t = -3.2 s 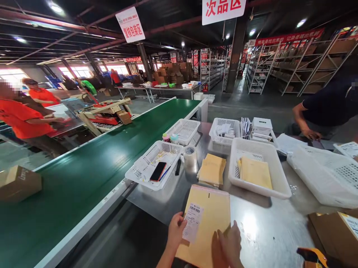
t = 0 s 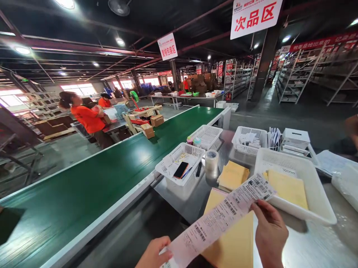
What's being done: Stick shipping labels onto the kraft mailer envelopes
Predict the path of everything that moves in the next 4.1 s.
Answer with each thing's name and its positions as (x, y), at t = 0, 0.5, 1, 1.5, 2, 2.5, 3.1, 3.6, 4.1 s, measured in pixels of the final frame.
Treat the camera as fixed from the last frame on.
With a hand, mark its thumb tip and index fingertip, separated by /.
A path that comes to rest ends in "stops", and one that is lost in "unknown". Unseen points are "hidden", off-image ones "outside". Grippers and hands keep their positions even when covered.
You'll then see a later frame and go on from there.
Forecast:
long strip of shipping labels: (215, 222) (211, 225) (211, 234) (214, 238) (222, 238) (217, 242) outside (195, 262) (206, 266)
white shipping label sticker: hidden hidden hidden hidden hidden hidden hidden (224, 225) (222, 237)
left hand: (170, 254)/(167, 254) (172, 247)/(158, 259) unknown
right hand: (253, 203)/(259, 201) (256, 203)/(267, 198) (241, 208)/(243, 214) (229, 223)/(233, 234) (248, 220)/(241, 217) (231, 237)/(227, 223) (234, 245)/(234, 265) (224, 242)/(221, 233) (217, 226)/(221, 212)

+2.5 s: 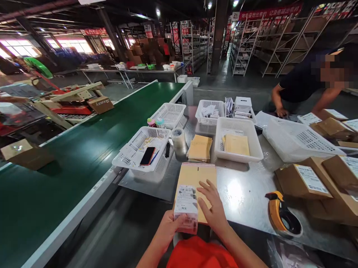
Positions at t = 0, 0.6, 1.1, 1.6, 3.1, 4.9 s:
long strip of shipping labels: (186, 210) (188, 233) (173, 230) (183, 227) (191, 210) (191, 229)
large kraft mailer envelope: (196, 192) (196, 192) (196, 192) (196, 192) (247, 193) (243, 192)
white shipping label sticker: hidden hidden (195, 191) (195, 200) (246, 195) (242, 195)
left hand: (189, 215)/(194, 212) (187, 240)/(185, 250) (175, 232)/(176, 232) (179, 224)/(179, 223) (194, 199)/(191, 204) (191, 229)/(189, 242)
right hand: (197, 201)/(193, 191) (200, 206)/(202, 219) (195, 204)/(193, 198) (189, 194)/(191, 182) (228, 209)/(227, 201) (195, 218)/(198, 232)

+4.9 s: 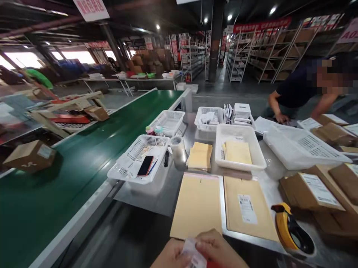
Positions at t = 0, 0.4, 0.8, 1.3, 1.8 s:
long strip of shipping labels: (193, 255) outside (173, 254) (181, 258) (174, 227)
white shipping label sticker: hidden (219, 195) (200, 212) (201, 208) (201, 208)
left hand: (194, 256)/outside outside (180, 244)/(181, 245) (180, 244)/(182, 244) (168, 225)/(166, 231)
right hand: (198, 242)/(201, 258) (224, 204)/(219, 203) (196, 230)/(196, 219) (192, 226)/(194, 204) (199, 228)/(194, 222)

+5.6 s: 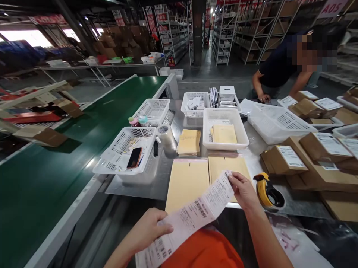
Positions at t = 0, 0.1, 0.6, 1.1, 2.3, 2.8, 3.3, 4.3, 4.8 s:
long strip of shipping labels: (187, 220) (183, 217) (169, 215) (165, 225) hidden (167, 203) (128, 233) hidden hidden
left hand: (172, 227)/(161, 232) (167, 222)/(154, 230) (145, 219)/(130, 236) (142, 229)/(136, 246) unknown
right hand: (228, 176)/(227, 175) (227, 178)/(226, 177) (210, 173)/(211, 173) (208, 173)/(210, 172) (130, 167)/(136, 168) (172, 176)/(174, 175) (142, 196)/(142, 198) unknown

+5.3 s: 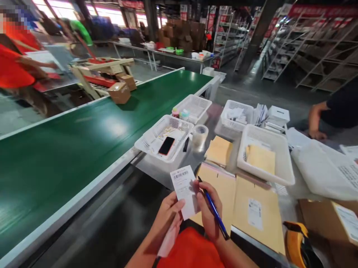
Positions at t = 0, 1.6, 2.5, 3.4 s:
long strip of shipping labels: (183, 197) (211, 217) (207, 220) (208, 221)
blue pen: (213, 208) (235, 223) (233, 226) (235, 228)
left hand: (187, 199)/(189, 193) (219, 231)/(223, 229) (214, 236)/(219, 226) (215, 241)/(219, 225)
right hand: (200, 195)/(199, 187) (223, 212)/(229, 229) (221, 216)/(230, 234) (221, 221)/(230, 239)

